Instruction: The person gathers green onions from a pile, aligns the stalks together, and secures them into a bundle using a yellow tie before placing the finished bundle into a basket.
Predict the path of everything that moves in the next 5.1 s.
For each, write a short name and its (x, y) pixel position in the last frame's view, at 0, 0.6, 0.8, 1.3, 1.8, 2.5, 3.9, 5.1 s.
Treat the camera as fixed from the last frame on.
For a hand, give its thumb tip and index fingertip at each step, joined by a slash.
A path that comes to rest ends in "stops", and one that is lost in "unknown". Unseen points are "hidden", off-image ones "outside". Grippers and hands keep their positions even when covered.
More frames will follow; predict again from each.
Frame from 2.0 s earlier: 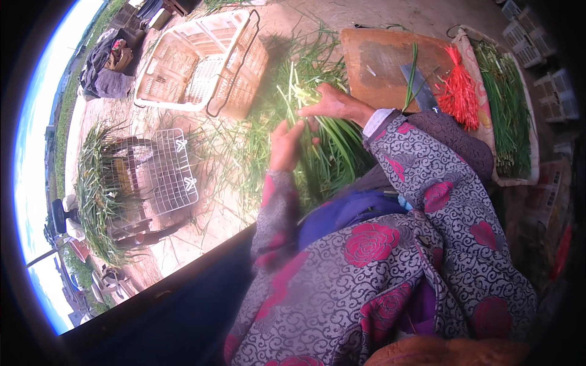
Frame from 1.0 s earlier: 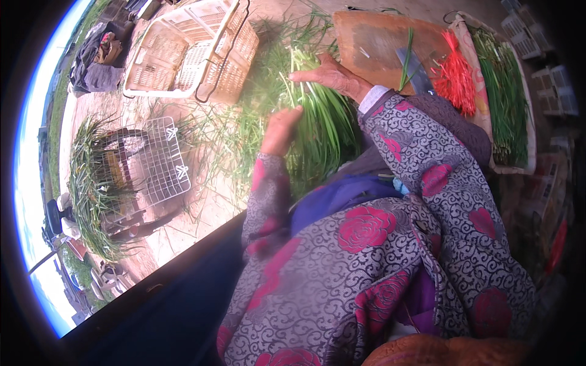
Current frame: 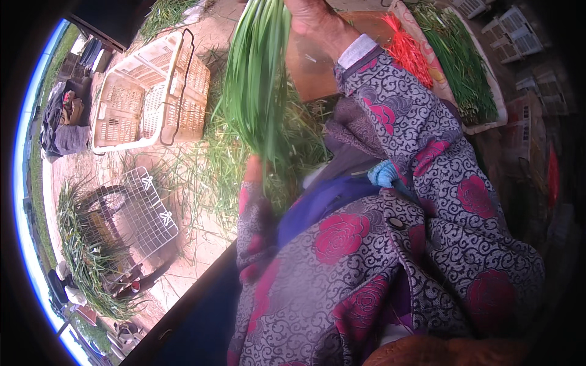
bunch of trimmed green onions: (258, 55) (297, 30) (312, 78) (261, 121) (275, 119) (273, 104) (363, 42) (343, 43)
left hand: (270, 157)/(267, 155) (231, 153)/(213, 145) (239, 142)/(236, 134) (247, 144)/(280, 113) (302, 136)/(304, 126) (294, 116)/(304, 111) (384, 65)/(383, 63) (366, 70)/(362, 66)
right hand: outside outside (319, 38)/(322, 40) (284, 170)/(262, 168) (350, 93)/(351, 93) (310, 136)/(320, 146) (394, 62)/(394, 67) (410, 41)/(407, 37)

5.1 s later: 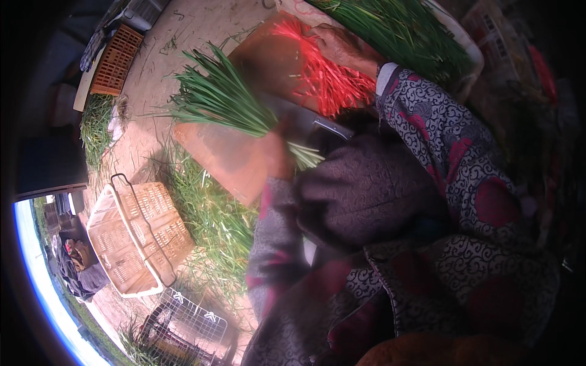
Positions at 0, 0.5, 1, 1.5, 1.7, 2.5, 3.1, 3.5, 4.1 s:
bunch of trimmed green onions: (240, 108) (245, 105) (267, 79) (273, 71) (271, 72) (266, 77) (269, 73) (275, 62) (258, 69)
small yellow wrapper: hidden hidden hidden (320, 70) (321, 65) (325, 49) (329, 55) (320, 67) (322, 67)
left hand: (285, 120)/(278, 117) (291, 122)/(285, 118) (306, 98)/(299, 88) (314, 89)/(310, 85) (312, 88)/(307, 85) (304, 93)/(302, 86) (307, 89)/(303, 85) (313, 83)/(306, 77) (291, 100)/(285, 97)
right hand: (313, 41)/(306, 37) (314, 57)/(318, 47) (314, 46)/(307, 41) (323, 64)/(320, 63) (318, 61)/(314, 56) (317, 61)/(316, 60) (325, 67)/(332, 70) (309, 68)/(314, 72) (311, 63)/(315, 69)

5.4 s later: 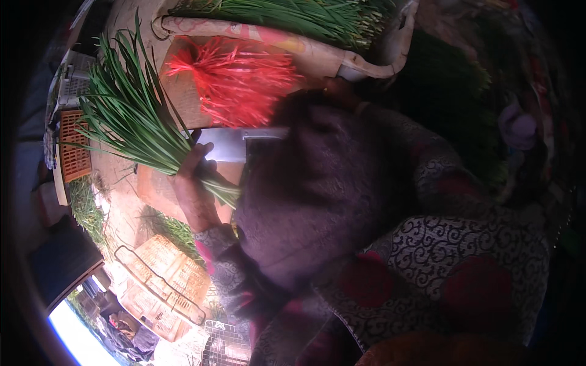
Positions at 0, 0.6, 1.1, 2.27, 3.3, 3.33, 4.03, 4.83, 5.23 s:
bunch of trimmed green onions: (154, 137) (122, 187) (154, 268) (175, 222) (174, 238) (173, 240) (161, 245) stops
single red plastic tie: hidden (328, 82) (276, 5) (168, 164) (185, 233) (186, 234) (190, 250) (194, 250) (187, 231)
small yellow wrapper: hidden hidden hidden (175, 143) (193, 209) (193, 211) (207, 231) (213, 232) (197, 193)
left hand: (199, 147)/(190, 139) (166, 190)/(162, 185) (187, 263)/(184, 260) (214, 220)/(208, 219) (183, 220)/(183, 217) (184, 221)/(183, 218) (185, 231)/(185, 225) (189, 230)/(189, 227) (185, 224)/(183, 221)
right hand: (315, 91)/(318, 85) (335, 77)/(337, 76) outside (177, 144)/(168, 144) (194, 217)/(195, 206) (195, 219)/(197, 209) (214, 243)/(217, 234) (219, 242)/(220, 234) (202, 201)/(200, 192)

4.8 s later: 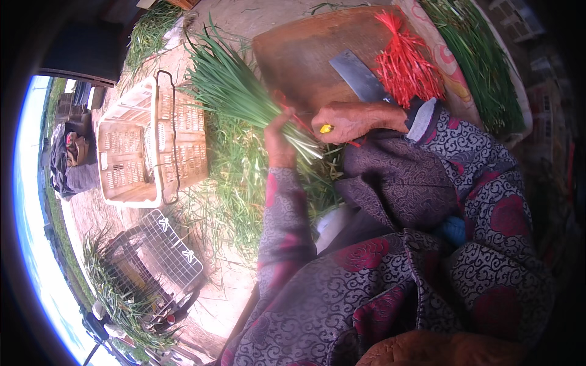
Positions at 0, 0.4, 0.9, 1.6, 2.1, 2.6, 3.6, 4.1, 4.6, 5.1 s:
bunch of trimmed green onions: (245, 96) (240, 97) (255, 63) (315, 53) (315, 47) (314, 52) stops
single red plastic tie: (300, 122) (302, 106) (309, 79) (295, 77) (285, 77) stops
small yellow wrapper: (325, 128) (336, 94) (333, 73) (336, 70) (346, 66) (327, 100) (336, 135) (340, 152) (334, 156) (342, 151)
left hand: (288, 110)/(289, 108) (282, 104)/(282, 101) (291, 88)/(287, 87) (335, 85)/(296, 71) (337, 91)/(318, 81) (334, 158)/(344, 149) (358, 211)/(359, 210) (354, 189)/(358, 188) (336, 179)/(345, 183) (359, 228)/(366, 215)
right hand: (323, 140)/(324, 137) (335, 102)/(336, 97) (338, 75)/(339, 70) (339, 73)/(342, 68) (356, 55)/(344, 59) (348, 137)/(330, 121) (371, 222)/(377, 212) (373, 217)/(380, 215) (356, 232)/(364, 234) (386, 225)/(393, 228)

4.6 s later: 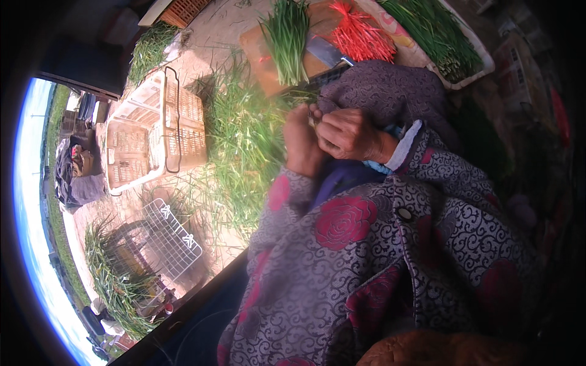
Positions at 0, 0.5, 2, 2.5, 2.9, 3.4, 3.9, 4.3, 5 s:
small yellow wrapper: (313, 121) (317, 110) (232, 129) (232, 129) (232, 129) (232, 129) (232, 129) (232, 129) hidden
left hand: (302, 106)/(310, 107) (315, 113)/(319, 105) (217, 176)/(203, 161) (364, 99)/(364, 74) (367, 97)/(368, 70) (360, 92)/(355, 67) (358, 96)/(355, 69) (354, 87)/(352, 60) (385, 3)/outside
right hand: (322, 135)/(327, 131) (337, 109)/(340, 104) (388, 118)/(396, 116) (422, 62)/(425, 61) (425, 19)/(430, 15) (436, 19)/(453, 18) (430, 15)/(442, 17) (427, 29)/(432, 17) (425, 36)/(428, 23)

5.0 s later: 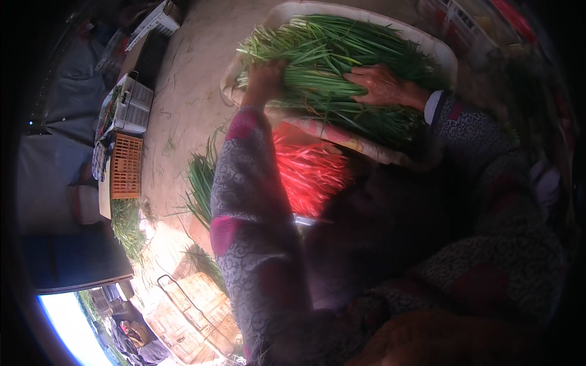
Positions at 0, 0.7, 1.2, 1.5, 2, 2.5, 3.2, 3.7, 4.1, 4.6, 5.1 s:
large bunch of untrimmed green onions: hidden hidden (337, 118) (346, 128) (354, 134) (361, 111) (376, 128) (289, 204) (239, 208) (226, 341) outside
left hand: (279, 84)/(282, 59) (275, 91)/(279, 70) (328, 118)/(327, 112) (342, 136)/(341, 118) (335, 134)/(337, 102) (334, 138)/(327, 116) (363, 191)/(371, 162) (312, 239)/(313, 206) (274, 248)/(279, 219) (287, 354)/(281, 327) outside/(248, 351)
right hand: (355, 100)/(345, 74) (320, 46)/(324, 26) (336, 61)/(335, 38) (354, 104)/(341, 94) (369, 118)/(358, 107) (420, 176)/(415, 164) (406, 201)/(381, 188) (381, 149)/(361, 143) (384, 124)/(378, 118) (206, 363)/(190, 331) outside

